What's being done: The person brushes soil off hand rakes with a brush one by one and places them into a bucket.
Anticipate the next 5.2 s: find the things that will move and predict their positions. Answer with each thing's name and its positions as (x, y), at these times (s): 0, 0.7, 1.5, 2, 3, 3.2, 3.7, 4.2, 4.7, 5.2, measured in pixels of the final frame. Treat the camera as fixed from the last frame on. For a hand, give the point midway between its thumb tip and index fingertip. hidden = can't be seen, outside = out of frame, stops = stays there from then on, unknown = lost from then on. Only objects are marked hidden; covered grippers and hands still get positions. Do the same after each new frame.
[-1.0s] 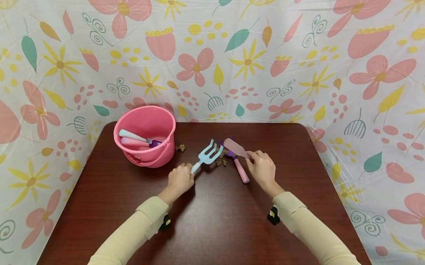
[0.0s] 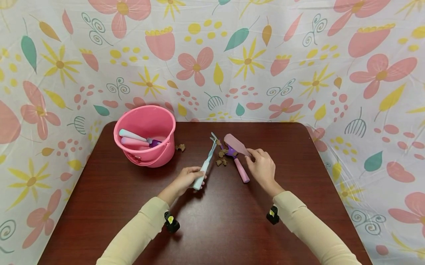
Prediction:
pink brush: (242, 149) (230, 150) (220, 154) (228, 148) (237, 144) (238, 144) (237, 144) (229, 149) (222, 155) (229, 148)
right hand: (254, 152) (242, 154) (234, 156) (240, 152) (249, 147) (250, 147) (249, 147) (241, 152) (235, 159) (240, 153)

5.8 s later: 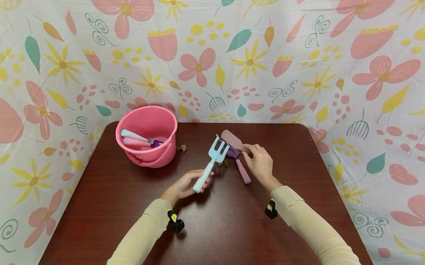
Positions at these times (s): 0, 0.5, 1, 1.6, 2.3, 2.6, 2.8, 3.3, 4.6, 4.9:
light blue hand rake: (212, 161) (209, 160) (206, 158) (205, 151) (203, 145) (200, 141) (195, 136) (173, 127) (143, 130) (144, 132)
pink brush: (238, 144) (241, 146) (243, 148) (244, 151) (243, 151) stops
left hand: (216, 173) (214, 171) (210, 169) (206, 161) (198, 151) (193, 146) (187, 141) (166, 132) (135, 135) (137, 136)
right hand: (250, 149) (254, 150) (255, 152) (257, 155) (256, 156) stops

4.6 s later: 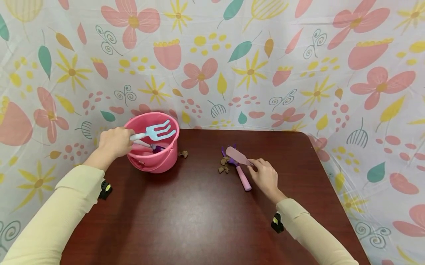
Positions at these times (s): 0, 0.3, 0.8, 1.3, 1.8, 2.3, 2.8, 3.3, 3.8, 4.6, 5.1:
light blue hand rake: (148, 134) (149, 136) (149, 141) (150, 143) stops
pink brush: (242, 159) (242, 159) (242, 161) (242, 161) (243, 161) (246, 159) (249, 159) (251, 157) (253, 157) (257, 156) (259, 155)
left hand: (139, 139) (140, 141) (143, 142) (144, 142) (145, 141) (147, 136) (162, 131) (184, 138) (200, 145) (218, 155) (231, 163)
right hand: (255, 163) (256, 164) (255, 165) (255, 165) (256, 164) (259, 164) (262, 163) (265, 163) (266, 162) (270, 162) (272, 161)

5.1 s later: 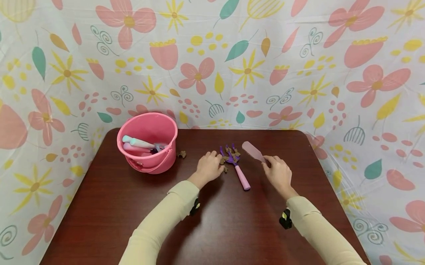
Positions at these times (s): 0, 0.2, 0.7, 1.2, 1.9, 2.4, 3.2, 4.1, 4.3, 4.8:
pink brush: (258, 155) (257, 154) (259, 155) (262, 154) (258, 156) (258, 157) (258, 157) (255, 157) (251, 158) (241, 158)
purple hand rake with pink handle: (237, 167) (237, 167) (237, 167) (237, 167) (233, 168) (230, 167) (232, 169) (224, 168) (223, 167) (220, 169)
left hand: (229, 162) (234, 163) (243, 171) (248, 176) (242, 178) (238, 176) (235, 177) (226, 176) (223, 177) (218, 178)
right hand: (270, 160) (270, 159) (272, 160) (275, 160) (271, 162) (271, 163) (271, 162) (267, 162) (263, 163) (254, 162)

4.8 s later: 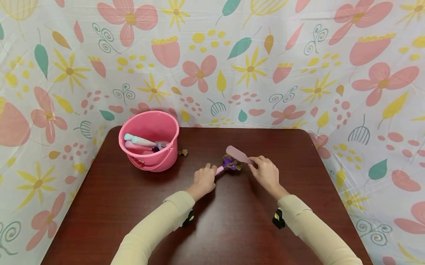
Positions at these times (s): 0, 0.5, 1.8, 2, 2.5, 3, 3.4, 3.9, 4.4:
pink brush: (243, 158) (236, 160) (223, 163) (224, 163) (225, 161) (228, 159) (234, 156) (229, 156) (224, 161)
purple hand rake with pink handle: (222, 168) (217, 169) (206, 172) stops
left hand: (220, 177) (213, 178) (203, 180) stops
right hand: (256, 162) (249, 163) (237, 166) (238, 165) (239, 164) (241, 162) (246, 159) (242, 159) (239, 163)

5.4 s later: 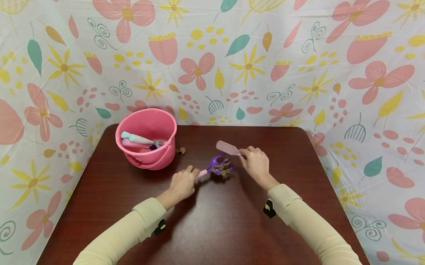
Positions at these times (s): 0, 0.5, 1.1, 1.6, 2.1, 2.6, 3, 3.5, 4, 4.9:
pink brush: (234, 151) (232, 150) (227, 156) (226, 158) (226, 162) (233, 162) (233, 159) (223, 159) (224, 161) (231, 159)
purple hand rake with pink handle: (206, 172) (206, 169) (204, 166) (202, 162) (198, 160) (198, 159) (199, 159) stops
left hand: (203, 178) (202, 176) (201, 174) (199, 172) (196, 169) (196, 168) (197, 168) (201, 169) (202, 170) (198, 170)
right hand: (247, 154) (246, 154) (241, 160) (239, 162) (241, 165) (247, 165) (248, 163) (237, 162) (238, 163) (244, 163)

